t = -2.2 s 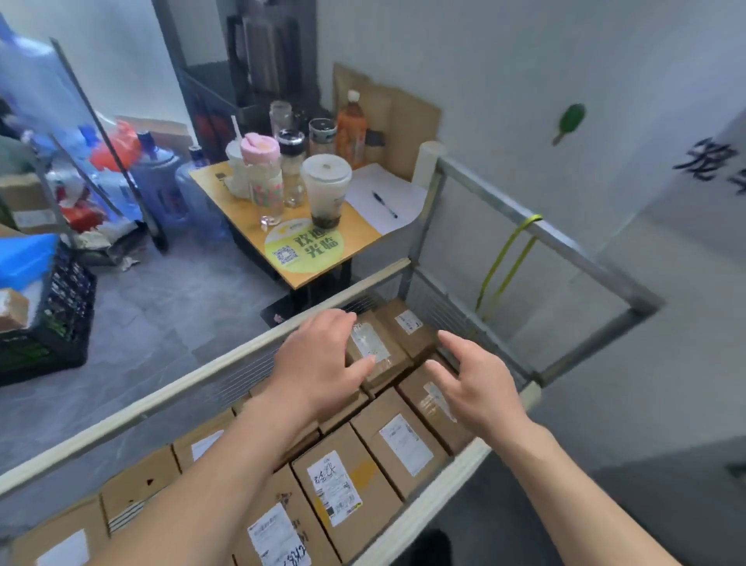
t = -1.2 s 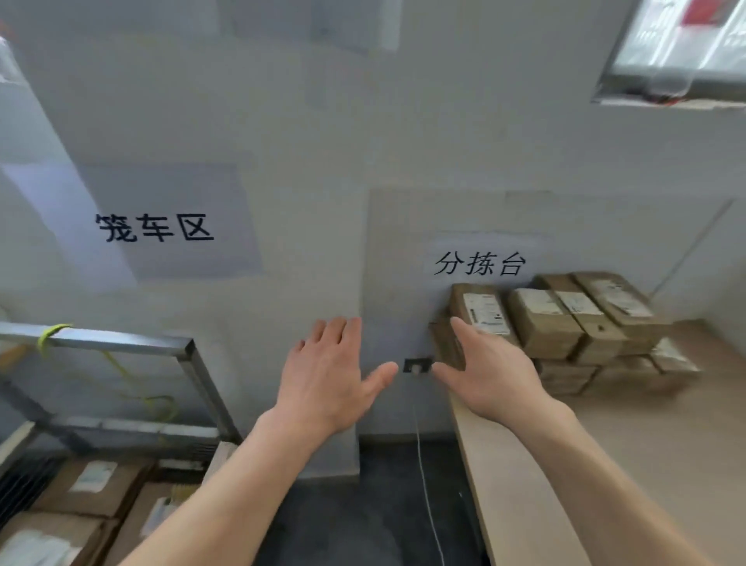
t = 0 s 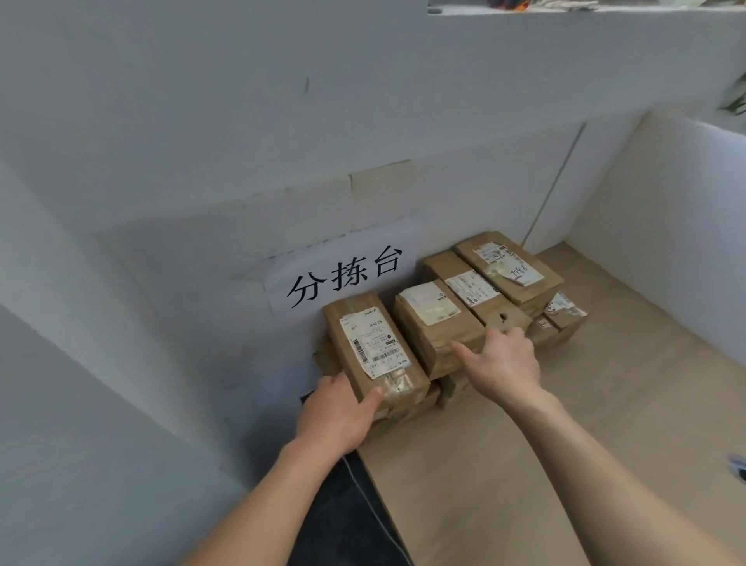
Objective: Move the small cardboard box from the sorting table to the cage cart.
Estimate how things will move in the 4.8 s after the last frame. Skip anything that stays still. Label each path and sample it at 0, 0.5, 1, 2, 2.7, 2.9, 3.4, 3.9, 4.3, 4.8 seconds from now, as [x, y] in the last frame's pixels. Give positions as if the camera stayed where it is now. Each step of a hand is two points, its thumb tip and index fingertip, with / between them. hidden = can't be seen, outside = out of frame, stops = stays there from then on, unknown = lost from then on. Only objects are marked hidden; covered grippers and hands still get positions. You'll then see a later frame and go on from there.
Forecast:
long taped cardboard box with barcode label: [375, 348] [375, 348] [372, 352] [369, 336] [341, 365] [313, 419] outside hidden hidden hidden
small crumpled box with white and yellow label: [437, 321] [432, 321] [427, 331] [442, 327] [466, 338] [453, 362] outside hidden hidden hidden
left hand: [380, 383]/[355, 379] [383, 376]/[371, 380] [365, 383]/[350, 370] [360, 389]/[339, 353] [327, 470]/[294, 400] outside/[253, 478] outside unknown
right hand: [454, 338]/[484, 338] [451, 332]/[478, 328] [457, 336]/[458, 336] [464, 351]/[463, 351] [501, 383]/[498, 373] [509, 423]/[501, 397] outside unknown

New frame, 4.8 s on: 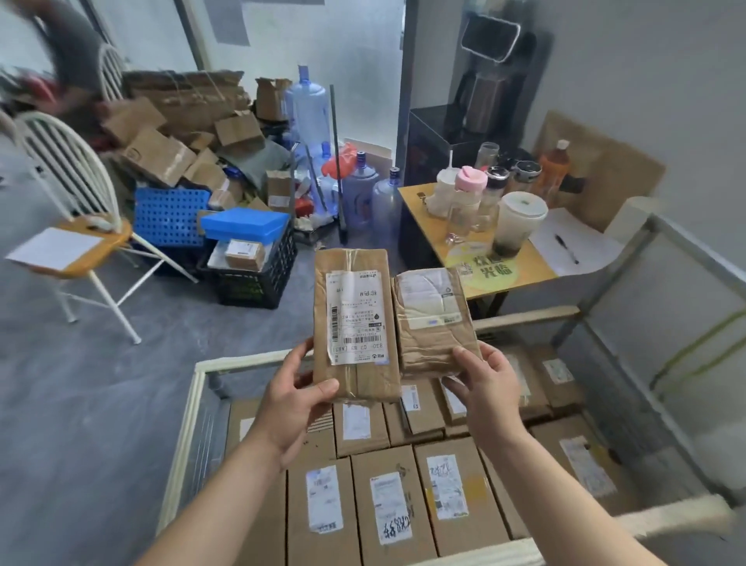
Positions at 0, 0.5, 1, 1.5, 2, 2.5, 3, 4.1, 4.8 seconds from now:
long taped cardboard box with barcode label: [356, 323] [341, 396] [339, 404] [344, 402] [353, 400] [344, 379] [344, 379] hidden hidden
small crumpled box with white and yellow label: [434, 319] [404, 385] [380, 393] [383, 390] [393, 393] [380, 384] hidden hidden hidden
left hand: [335, 387]/[324, 341] [335, 443]/[315, 417] [333, 440]/[318, 421] [337, 439]/[324, 418] [343, 437]/[334, 415] [362, 399]/[349, 376] [506, 376]/[489, 324] unknown
right hand: [455, 350]/[460, 344] [418, 403]/[425, 401] [392, 401]/[400, 401] [395, 403]/[394, 399] [407, 411]/[420, 404] [412, 382]/[426, 369] [550, 388]/[582, 357] unknown

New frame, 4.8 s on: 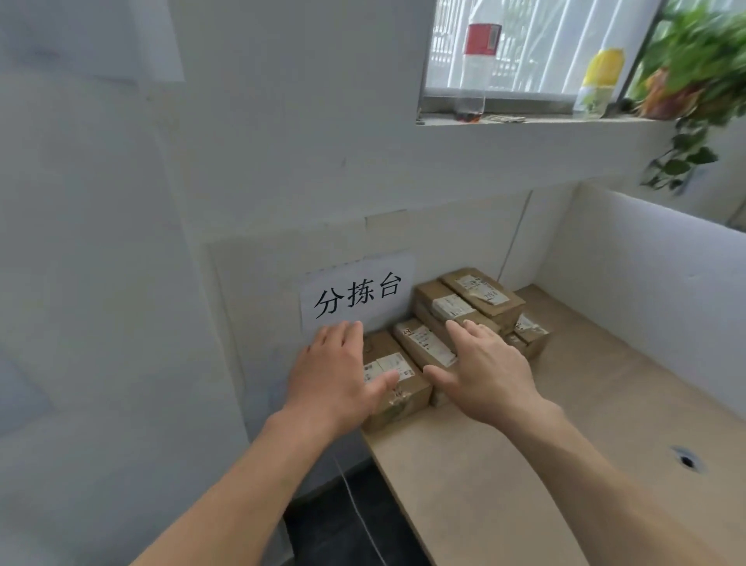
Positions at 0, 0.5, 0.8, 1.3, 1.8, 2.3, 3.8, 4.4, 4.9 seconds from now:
narrow cardboard box with a hole: [452, 310] [452, 310] [452, 310] [452, 310] [461, 313] [462, 305] [211, 521] hidden hidden
worn cardboard box with 7786 on peeling label: [483, 294] [483, 294] [483, 294] [483, 294] [494, 305] [512, 297] [360, 386] outside hidden
left hand: [397, 365]/[357, 313] [423, 343]/[395, 310] [454, 326]/[424, 304] [475, 323]/[452, 328] [474, 317]/[465, 313] [461, 312]/[457, 297] outside unknown
right hand: [424, 362]/[447, 322] [454, 345]/[479, 327] [483, 325]/[505, 315] [499, 298]/[519, 293] [515, 305]/[521, 315] [534, 305]/[531, 309] [404, 426]/[411, 398] outside unknown

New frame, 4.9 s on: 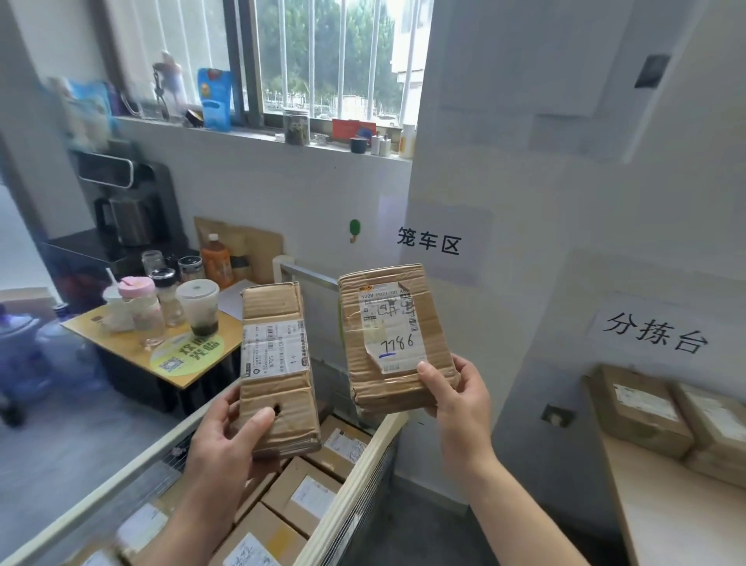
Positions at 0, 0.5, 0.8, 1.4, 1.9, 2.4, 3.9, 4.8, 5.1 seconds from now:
narrow cardboard box with a hole: [277, 364] [228, 352] [220, 346] [121, 394] outside outside outside outside hidden
worn cardboard box with 7786 on peeling label: [395, 335] [335, 318] [312, 313] [220, 340] outside outside outside outside hidden
left hand: [267, 410]/[256, 382] [218, 401]/[207, 377] [211, 395]/[201, 372] [134, 441]/[109, 428] outside outside outside outside [89, 461]/[72, 404]
right hand: [418, 364]/[432, 354] [360, 344]/[372, 335] [337, 337]/[347, 327] [254, 358]/[263, 349] outside/[45, 465] outside outside [53, 498]/[92, 441] [207, 436]/[242, 381]

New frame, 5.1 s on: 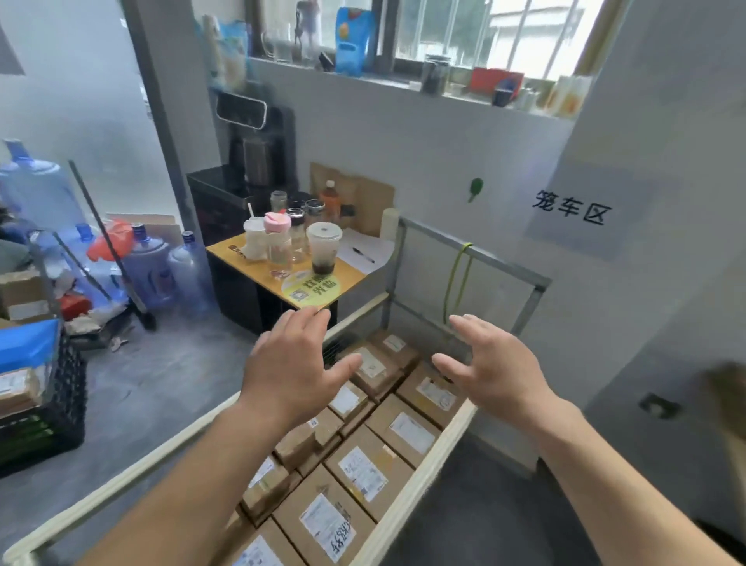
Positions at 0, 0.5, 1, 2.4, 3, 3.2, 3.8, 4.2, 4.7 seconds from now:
left hand: [360, 350]/[328, 306] [621, 328]/[572, 281] outside/[696, 316] outside outside outside outside outside/[728, 392] outside/[730, 393]
right hand: [433, 351]/[450, 311] [654, 345]/[676, 316] outside outside outside outside outside outside outside

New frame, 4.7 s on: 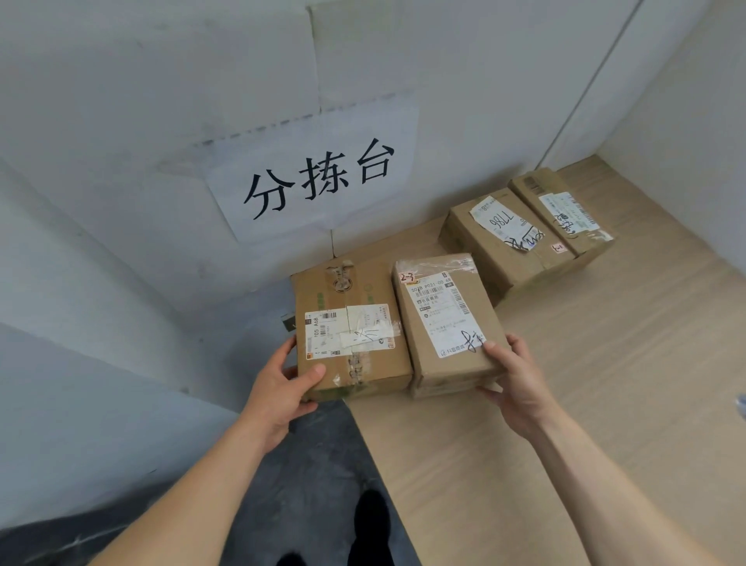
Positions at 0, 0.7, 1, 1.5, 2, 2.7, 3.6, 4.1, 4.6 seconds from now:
square brown box with green print: [351, 328] [327, 335] [280, 394] outside hidden hidden hidden hidden hidden
pale cardboard box with red 2-3 sticker: [449, 320] [453, 316] [457, 329] [433, 378] [155, 464] hidden hidden hidden outside
left hand: [326, 370]/[302, 334] [291, 401]/[264, 351] [214, 493]/[176, 426] outside unknown
right hand: [481, 344]/[488, 334] [495, 380]/[493, 350] [508, 457]/[510, 384] outside outside unknown

